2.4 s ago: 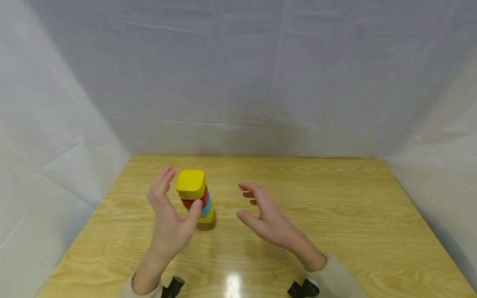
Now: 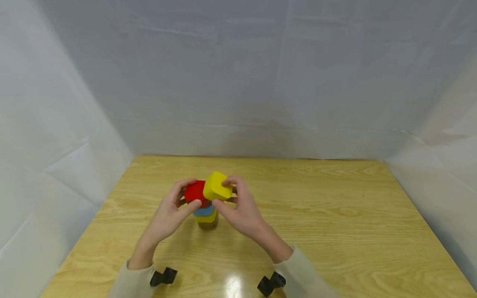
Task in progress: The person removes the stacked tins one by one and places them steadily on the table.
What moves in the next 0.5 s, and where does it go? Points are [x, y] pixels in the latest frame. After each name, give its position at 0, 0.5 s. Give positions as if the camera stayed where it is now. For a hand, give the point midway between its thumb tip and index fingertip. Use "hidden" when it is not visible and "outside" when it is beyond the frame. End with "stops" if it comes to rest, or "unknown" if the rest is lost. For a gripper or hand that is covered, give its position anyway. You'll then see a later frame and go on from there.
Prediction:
yellow square tin: [218, 187] [226, 198]
right hand: [213, 191] [221, 202]

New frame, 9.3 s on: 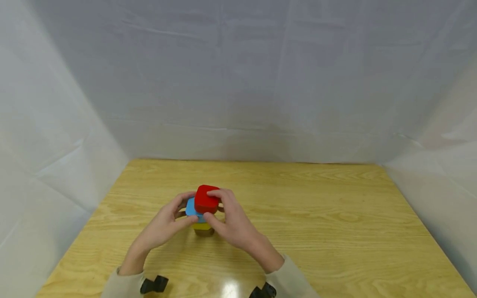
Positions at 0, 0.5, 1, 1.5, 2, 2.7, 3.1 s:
red square tin: [207, 199] [217, 201] [229, 202] [238, 204] [250, 203] [262, 205] [266, 207]
right hand: [201, 203] [211, 203] [223, 204] [232, 206] [243, 206] [255, 204] [258, 203]

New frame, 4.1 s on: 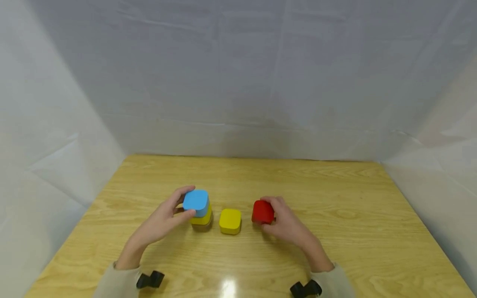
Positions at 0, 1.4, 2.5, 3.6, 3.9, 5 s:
red square tin: [263, 212] [260, 222] stops
right hand: [255, 210] [252, 220] [251, 219] [247, 216] [245, 211] [221, 198]

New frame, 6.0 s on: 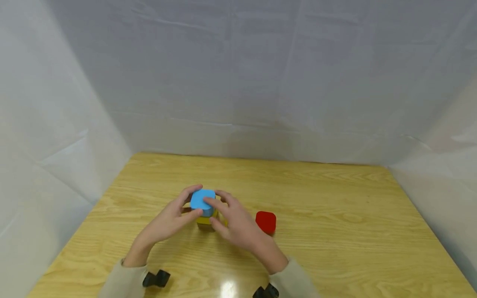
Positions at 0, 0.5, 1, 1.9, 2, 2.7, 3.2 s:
blue square tin: [203, 203] [203, 203] [204, 203] [208, 203] [210, 203] [223, 206] [234, 207]
right hand: [202, 207] [200, 207] [198, 206] [204, 204] [206, 205] [219, 208] [230, 210]

